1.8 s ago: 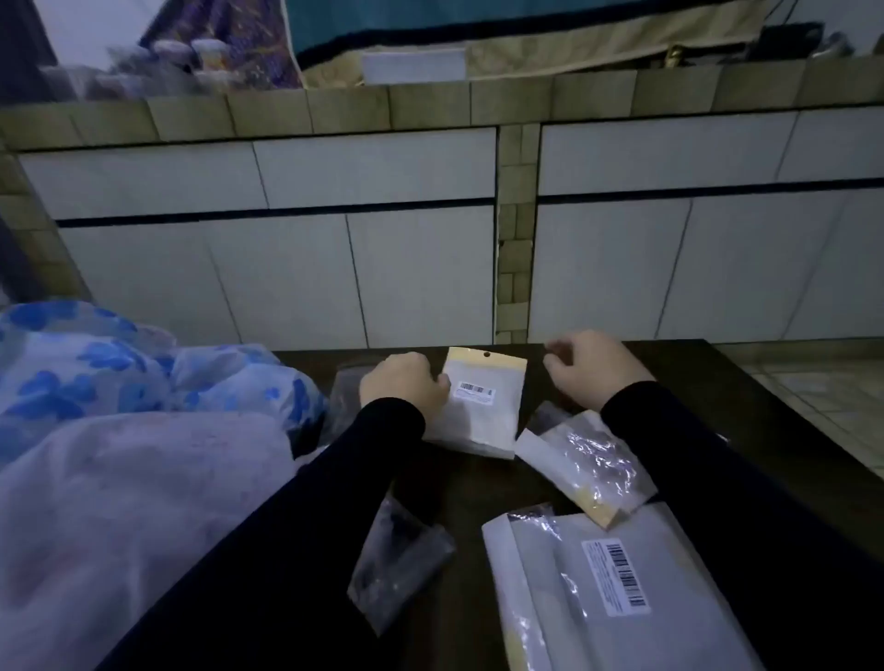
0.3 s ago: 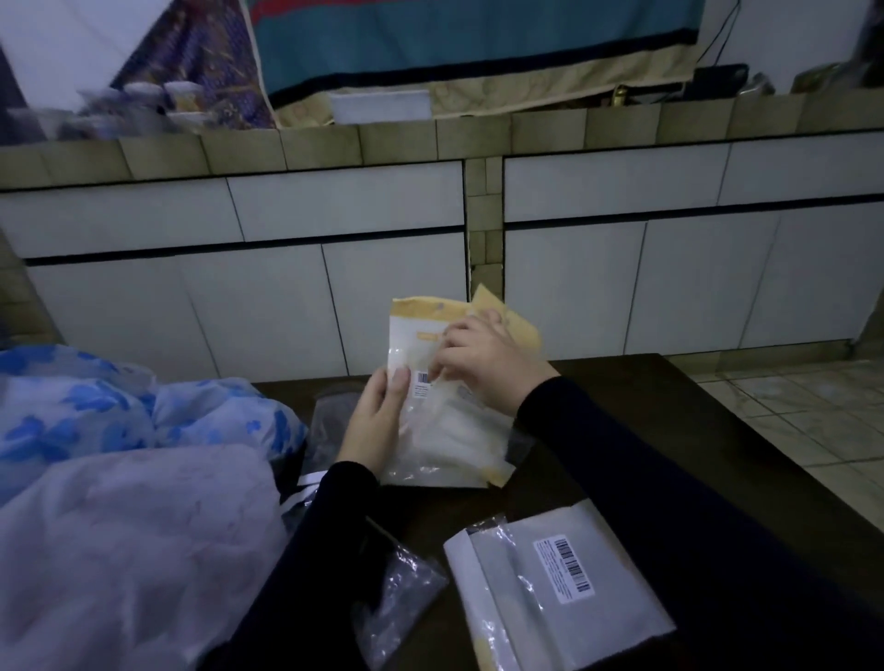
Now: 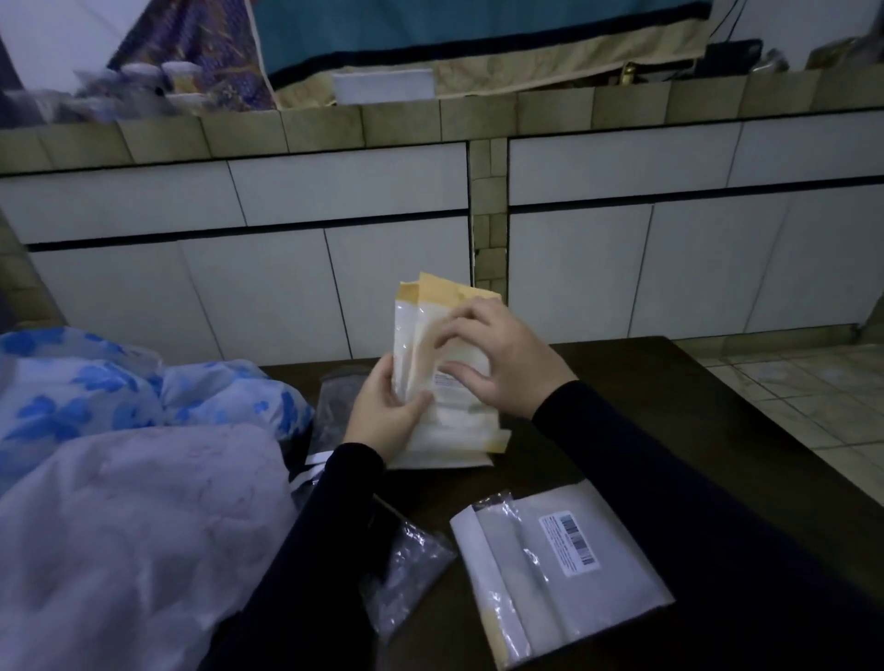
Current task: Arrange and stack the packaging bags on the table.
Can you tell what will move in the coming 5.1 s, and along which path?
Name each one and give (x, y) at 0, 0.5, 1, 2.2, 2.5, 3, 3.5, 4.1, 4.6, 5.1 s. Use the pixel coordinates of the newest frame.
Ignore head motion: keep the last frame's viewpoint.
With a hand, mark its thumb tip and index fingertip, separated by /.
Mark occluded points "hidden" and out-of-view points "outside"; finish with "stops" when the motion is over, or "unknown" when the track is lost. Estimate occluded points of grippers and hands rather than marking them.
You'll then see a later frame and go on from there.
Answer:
white packaging bag with yellow header: (414, 374) (385, 382) hidden hidden hidden hidden hidden hidden hidden hidden
white packaging bag with yellow header: (453, 367) (434, 381) (401, 364) (457, 385) (465, 393) (495, 377) (490, 383) hidden hidden hidden
white packaging bag with yellow header: (559, 570) (591, 548) (487, 396) (487, 440) (500, 442) (528, 424) (524, 427) (525, 431) (557, 423) (733, 460)
transparent plastic bag: (405, 570) (405, 570) (405, 570) (387, 558) (399, 555) (371, 443) (370, 446) (496, 401) (526, 413) hidden
transparent plastic bag: (336, 412) (336, 412) (336, 412) (336, 412) (336, 412) (366, 397) (370, 397) (498, 395) (531, 404) (692, 427)
left hand: (431, 394)/(423, 355) (415, 402)/(404, 365) (406, 390)/(407, 362) (373, 516)/(400, 476) (384, 523)/(395, 504) (363, 395)/(341, 398) (347, 396)/(314, 383) (458, 386)/(434, 376) (461, 371)/(481, 385) (570, 461)/(535, 426)
right hand: (443, 365)/(435, 345) (539, 519)/(527, 475) (485, 359)/(491, 354) (476, 391)/(487, 392) (484, 391)/(491, 395) (513, 381)/(520, 383) (508, 386)/(515, 388) (546, 350)/(522, 375) (523, 381)/(529, 371) (671, 410)/(673, 411)

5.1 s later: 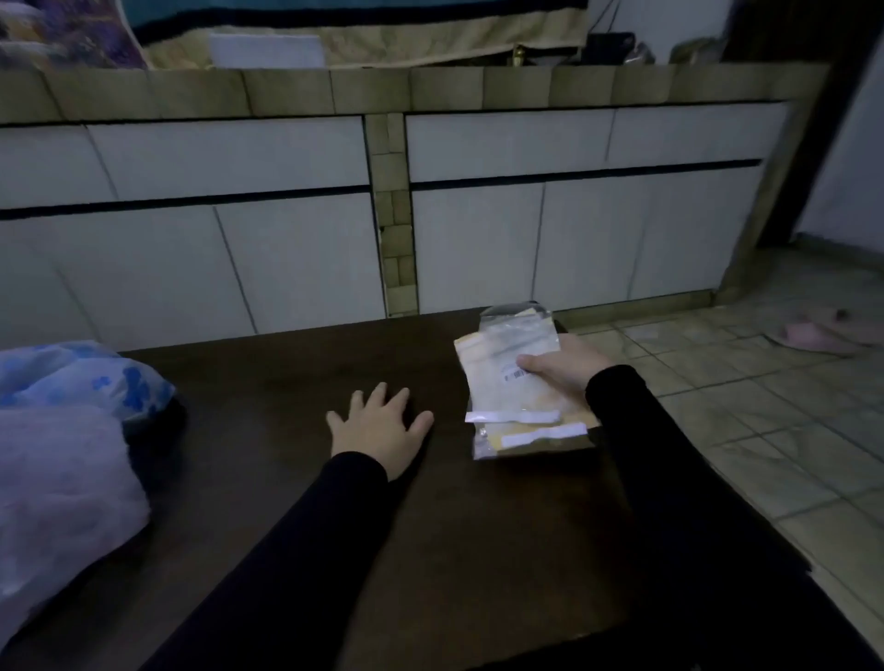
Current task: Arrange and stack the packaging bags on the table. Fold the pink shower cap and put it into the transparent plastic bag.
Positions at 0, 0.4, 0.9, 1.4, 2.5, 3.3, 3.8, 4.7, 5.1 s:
white packaging bag with yellow header: (522, 385) (541, 382) (532, 388) (518, 394) (471, 393) stops
transparent plastic bag: (517, 367) (535, 364) (530, 372) (515, 378) (492, 375) stops
pink shower cap: (58, 498) (58, 498) (58, 498) (58, 498) (58, 498) outside outside (282, 408) (299, 405)
left hand: (429, 408)/(406, 383) (432, 409)/(409, 383) (433, 409)/(409, 382) (433, 411)/(408, 382) (139, 373)/(164, 361) outside outside (180, 370)/(167, 395) (197, 359)/(193, 361)
right hand: (514, 357)/(518, 358) (531, 365)/(553, 362) (520, 362)/(554, 378) (509, 389)/(528, 374) (187, 389)/(192, 385) outside/(17, 543) (37, 341)/(66, 320) (329, 347)/(329, 351) (373, 358)/(373, 360)

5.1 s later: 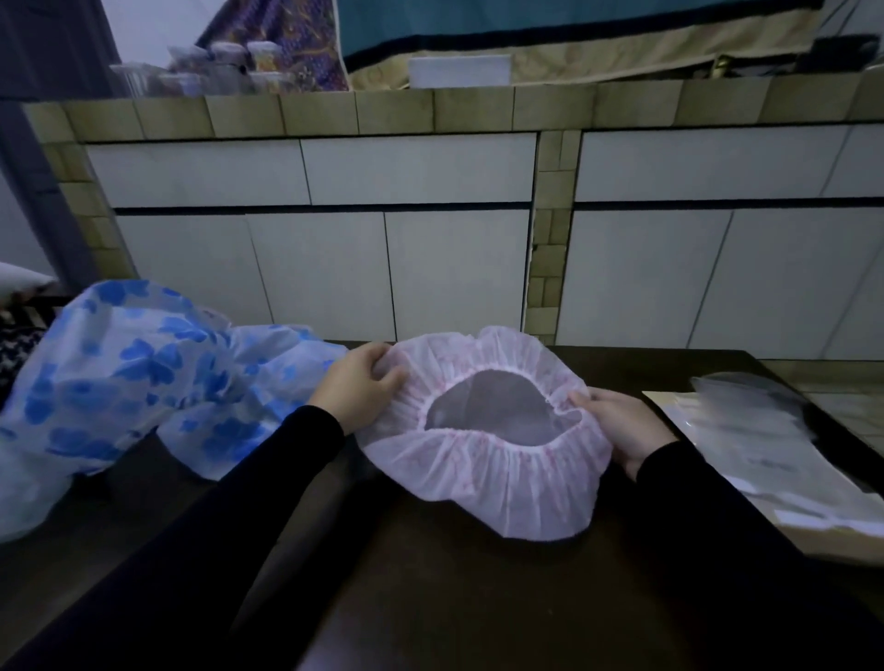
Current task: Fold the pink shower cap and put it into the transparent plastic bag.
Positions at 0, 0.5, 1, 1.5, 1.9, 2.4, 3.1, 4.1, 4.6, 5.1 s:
pink shower cap: (486, 429) (463, 395) (460, 404) (471, 416) (476, 425) (482, 466) (488, 467) (489, 456) (492, 449) (485, 443)
left hand: (403, 366)/(396, 366) (521, 493)/(528, 432) (494, 452)/(495, 410) (471, 499)/(478, 422) (476, 466)/(442, 399) (508, 423)/(496, 366) (504, 419)/(481, 383) (485, 477)/(452, 404) (462, 517)/(459, 433) (435, 549)/(441, 487)
right hand: (568, 392)/(561, 393) (559, 413)/(562, 418) (531, 400)/(517, 389) (553, 449)/(538, 420) (515, 453)/(526, 396) (506, 435)/(516, 376) (512, 451)/(538, 400) (521, 480)/(543, 423) (536, 522)/(532, 451) (563, 575)/(554, 536)

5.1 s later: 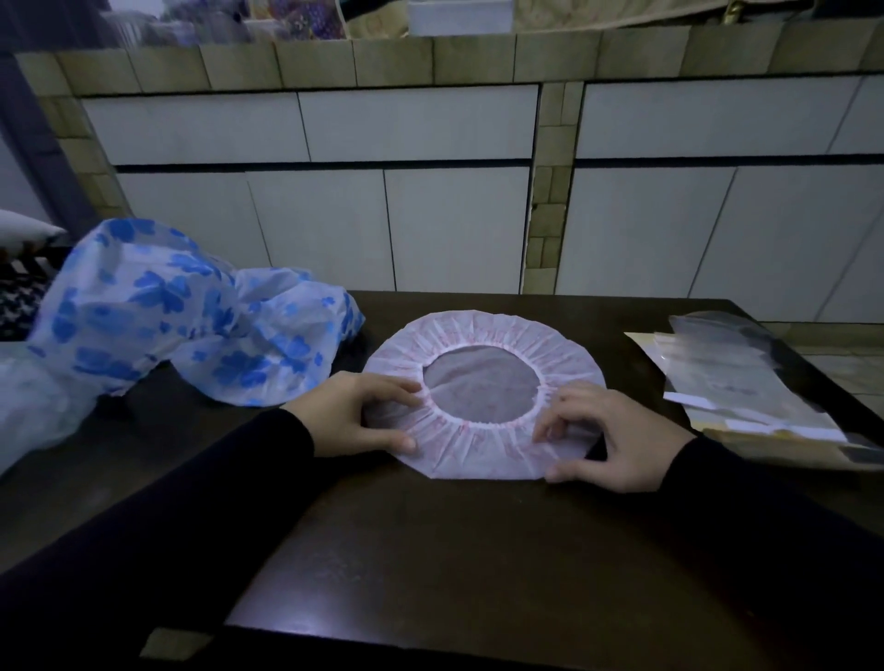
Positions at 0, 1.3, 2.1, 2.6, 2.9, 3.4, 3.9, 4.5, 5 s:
pink shower cap: (481, 394) (482, 403) (469, 397) (473, 384) (477, 381) (486, 389) (493, 387) (497, 374) (498, 367)
left hand: (421, 447)/(430, 406) (409, 371)/(391, 395) (465, 406)/(450, 359) (447, 392)/(459, 344) (458, 387)/(458, 350) (467, 398)/(452, 347) (499, 434)/(503, 379) (461, 461)/(482, 395) (461, 462)/(482, 394)
right hand: (534, 472)/(529, 443) (552, 364)/(555, 367) (467, 406)/(460, 363) (494, 393)/(477, 360) (504, 396)/(495, 361) (508, 401)/(492, 367) (515, 396)/(509, 365) (519, 431)/(504, 413) (516, 424)/(513, 420)

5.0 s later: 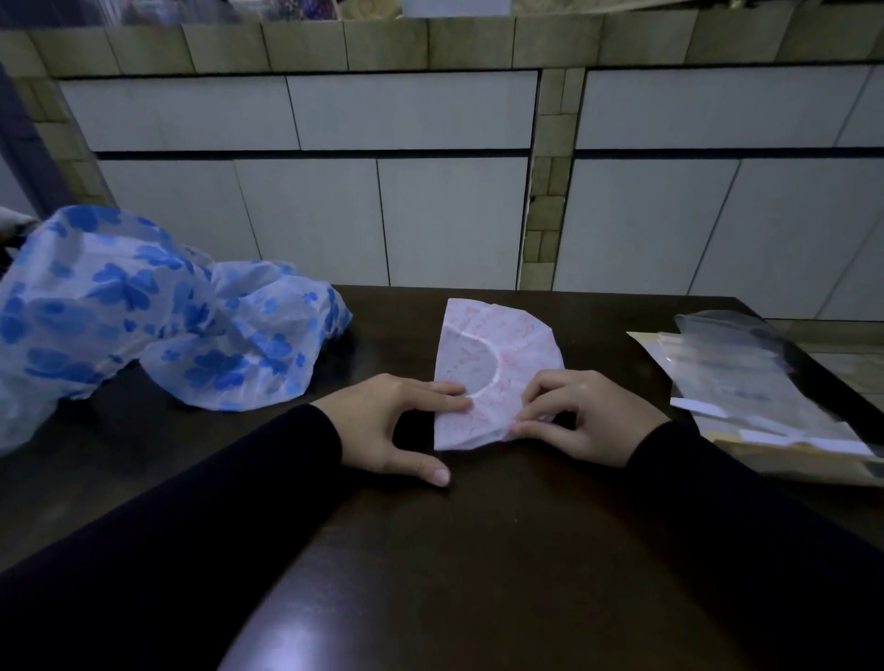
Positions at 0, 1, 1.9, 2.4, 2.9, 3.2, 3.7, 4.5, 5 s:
pink shower cap: (493, 371) (497, 367) (502, 355) (507, 365) (506, 361) (506, 360) (506, 362) (497, 364) (495, 363)
left hand: (451, 476)/(475, 399) (453, 398)/(457, 391) (456, 381)/(459, 376) (461, 388)/(473, 382) (462, 417)/(481, 381) (462, 411)/(478, 383) (463, 408)/(472, 390) (458, 374)/(456, 379) (473, 402)/(488, 376)
right hand: (512, 434)/(508, 427) (500, 410)/(505, 402) (515, 388)/(512, 398) (520, 383)/(527, 399) (500, 400)/(493, 380) (504, 415)/(504, 392) (509, 418)/(508, 401) (524, 375)/(543, 393) (524, 397)/(497, 367)

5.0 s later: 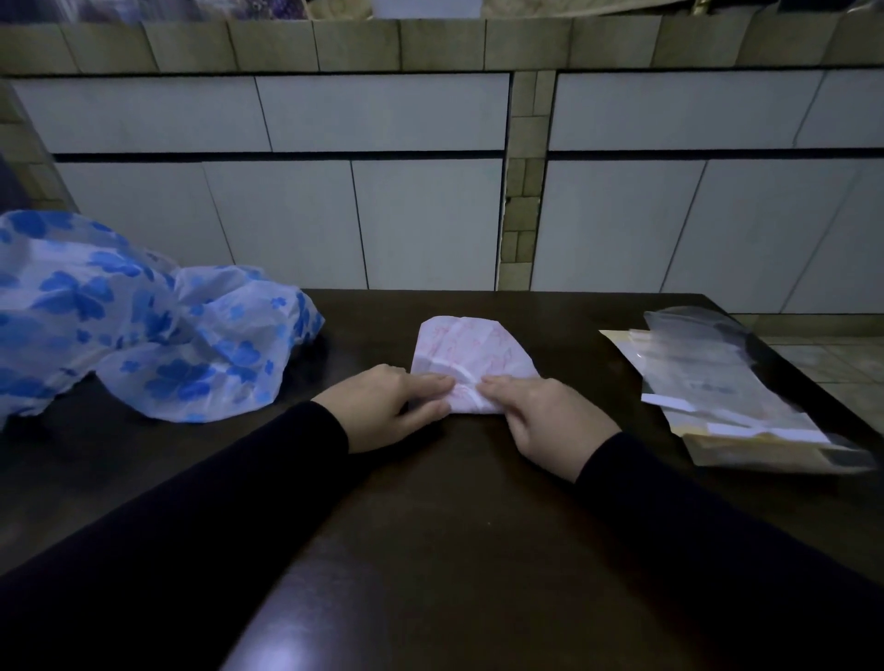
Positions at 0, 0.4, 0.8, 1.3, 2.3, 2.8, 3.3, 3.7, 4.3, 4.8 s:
pink shower cap: (468, 365) (474, 368) (476, 368) (473, 371) (473, 370) (473, 383) (473, 385) (465, 385) (468, 385) (483, 385)
left hand: (447, 405)/(461, 379) (442, 412)/(446, 395) (437, 399)/(440, 392) (436, 377)/(440, 376) (443, 405)/(460, 375) (437, 375)/(450, 370) (441, 393)/(452, 374) (438, 407)/(450, 376) (439, 372)/(445, 371) (458, 398)/(473, 360)
right hand: (497, 399)/(471, 369) (498, 408)/(498, 402) (499, 415)/(509, 410) (504, 382)/(506, 388) (487, 409)/(490, 397) (505, 377)/(498, 374) (502, 392)/(480, 373) (496, 405)/(488, 378) (515, 383)/(491, 344) (513, 400)/(498, 351)

